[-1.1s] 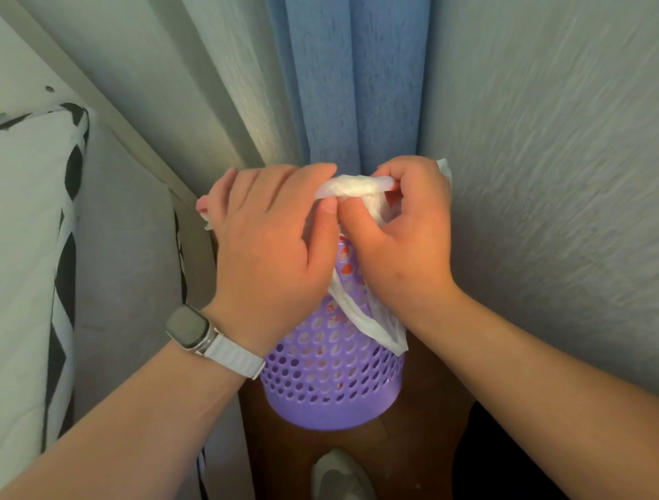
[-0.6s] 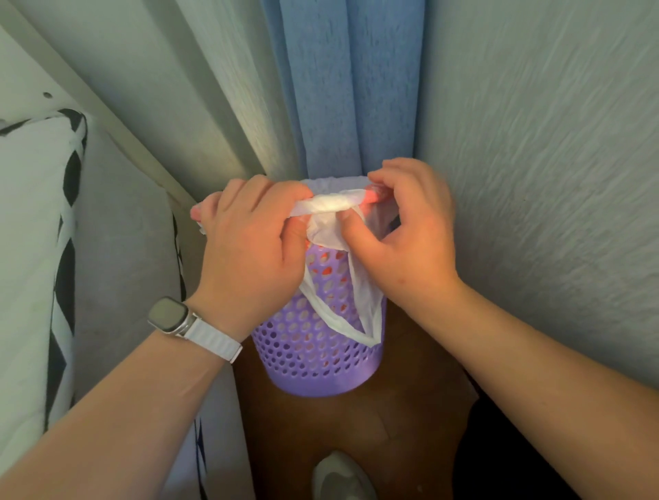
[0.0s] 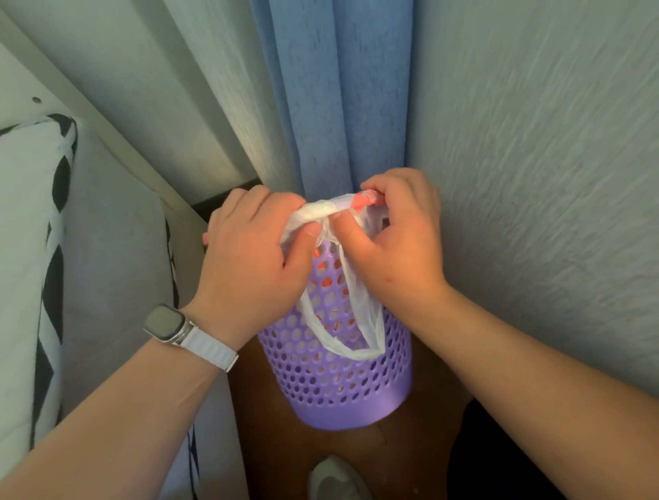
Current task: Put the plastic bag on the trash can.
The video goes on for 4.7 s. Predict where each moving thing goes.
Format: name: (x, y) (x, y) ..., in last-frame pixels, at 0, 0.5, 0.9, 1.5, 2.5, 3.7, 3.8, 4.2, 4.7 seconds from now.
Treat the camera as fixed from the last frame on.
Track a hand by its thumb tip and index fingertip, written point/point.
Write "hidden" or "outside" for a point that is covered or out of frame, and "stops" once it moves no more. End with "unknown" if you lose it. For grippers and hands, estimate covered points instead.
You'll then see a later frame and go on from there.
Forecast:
purple perforated trash can: (334, 307) (314, 287) (311, 289) (333, 311) (315, 309) (318, 283) (316, 276) (309, 275) (301, 266)
white plastic bag with red print: (329, 216) (318, 218) (315, 217) (329, 224) (308, 221) (311, 206) (309, 203) (301, 222) (299, 246)
left hand: (311, 217)/(302, 208) (274, 212)/(272, 212) (268, 208)/(269, 211) (299, 217)/(303, 190) (283, 205)/(289, 207) (282, 209)/(275, 210) (287, 214)/(280, 217) (300, 253)/(289, 254) (301, 314)/(290, 312)
right hand: (342, 212)/(361, 196) (368, 189)/(372, 180) (350, 196)/(361, 173) (345, 205)/(362, 202) (339, 207)/(352, 203) (341, 201)/(358, 201) (347, 207)/(365, 210) (344, 254)/(350, 245) (347, 296)/(350, 289)

